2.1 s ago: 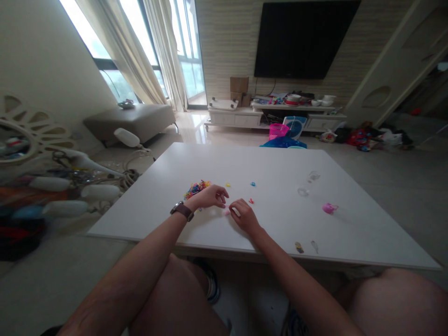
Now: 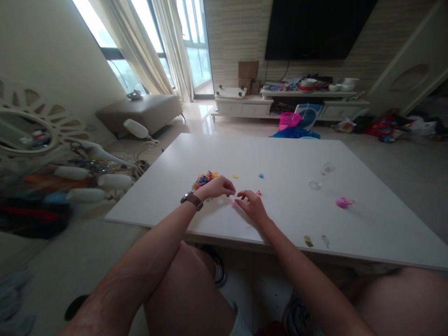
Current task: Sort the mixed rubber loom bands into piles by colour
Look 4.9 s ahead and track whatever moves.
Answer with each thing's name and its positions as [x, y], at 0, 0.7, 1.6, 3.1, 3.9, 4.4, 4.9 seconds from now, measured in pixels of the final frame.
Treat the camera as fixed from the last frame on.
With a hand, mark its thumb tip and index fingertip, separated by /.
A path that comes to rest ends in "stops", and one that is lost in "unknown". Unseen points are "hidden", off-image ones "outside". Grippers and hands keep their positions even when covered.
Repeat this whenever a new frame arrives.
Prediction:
left hand: [235, 194]/[235, 195] [233, 200]/[234, 201] [211, 190]/[209, 188] [206, 185]/[205, 182] [225, 186]/[227, 183] [226, 184]/[229, 181] [229, 188]/[232, 184]

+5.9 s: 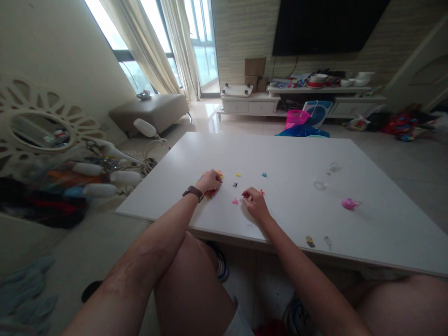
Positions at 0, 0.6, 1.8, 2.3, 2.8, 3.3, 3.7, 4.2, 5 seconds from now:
blue loom band: hidden hidden hidden hidden hidden [241, 191] [241, 193] [244, 193] [262, 175]
left hand: [218, 186]/[220, 184] [234, 182]/[235, 182] [217, 182]/[218, 181] [217, 180]/[218, 180] [222, 182]/[222, 181] [240, 193]/[242, 190] [241, 196]/[243, 192] [236, 197]/[238, 195] [226, 186]/[226, 185]
right hand: [246, 199]/[242, 198] [246, 199]/[242, 198] [246, 200]/[242, 199] [246, 200]/[242, 199] [246, 199]/[242, 199] [240, 196]/[240, 195] [243, 196]/[241, 197] [247, 194]/[246, 195] [264, 174]/[264, 175]

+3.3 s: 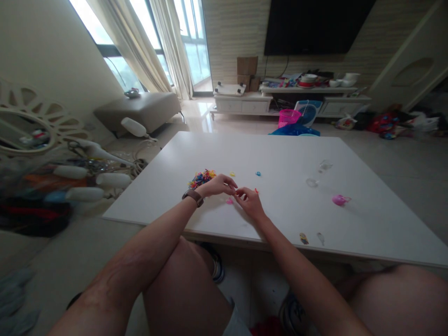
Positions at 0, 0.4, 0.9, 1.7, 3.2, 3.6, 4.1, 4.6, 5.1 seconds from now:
blue loom band: [235, 190] [236, 192] [238, 192] [257, 174] hidden hidden hidden hidden hidden
left hand: [235, 193]/[237, 190] [235, 195]/[238, 191] [230, 197]/[233, 194] [220, 186]/[220, 185] [211, 187]/[212, 184] [211, 183]/[212, 183] [228, 182]/[228, 184] [226, 182]/[227, 183] [217, 175]/[217, 177]
right hand: [234, 196]/[234, 195] [238, 195]/[236, 197] [241, 193]/[241, 194] [258, 173]/[259, 174] [237, 178]/[234, 177] [237, 180]/[235, 179] [230, 183]/[228, 183] [231, 182]/[230, 184] [235, 181]/[234, 183]

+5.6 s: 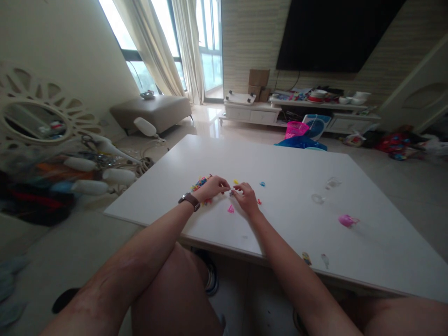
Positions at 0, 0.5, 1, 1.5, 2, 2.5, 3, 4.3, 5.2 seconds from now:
left hand: [230, 189]/[230, 191] [231, 190]/[231, 192] [226, 186]/[227, 186] [211, 196]/[211, 195] [212, 186]/[211, 186] [225, 189]/[226, 189] [231, 189]/[229, 188] [228, 191]/[228, 189] [210, 183]/[212, 182]

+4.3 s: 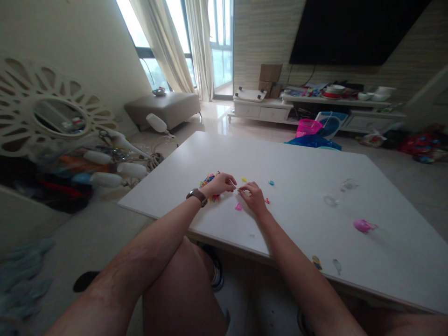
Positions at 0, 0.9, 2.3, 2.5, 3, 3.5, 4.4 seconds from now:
blue loom band: hidden hidden hidden hidden hidden [237, 188] [229, 181]
left hand: [236, 189]/[236, 187] [218, 180]/[220, 179] [214, 184]/[216, 184] [216, 184]/[218, 184] [222, 184]/[222, 184] [238, 188]/[238, 186] [232, 184]/[229, 183]
right hand: [240, 190]/[239, 192] [247, 187]/[245, 188] [248, 191]/[246, 190] [248, 192]/[246, 191] [246, 192]/[244, 192] [238, 191]/[237, 192] [231, 183]/[230, 183]

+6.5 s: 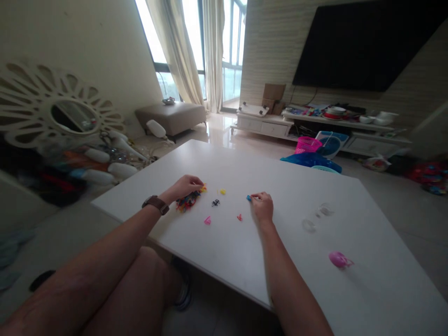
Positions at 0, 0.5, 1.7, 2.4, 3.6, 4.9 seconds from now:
left hand: [204, 187]/[203, 187] [193, 203]/[194, 200] [193, 193]/[192, 191] [198, 191]/[195, 192] [226, 200]/[222, 203] [221, 202]/[220, 201]
right hand: [252, 195]/[250, 196] [253, 196]/[251, 191] [251, 197]/[249, 193] [246, 196]/[244, 195] [226, 202]/[225, 199] [229, 205]/[226, 206]

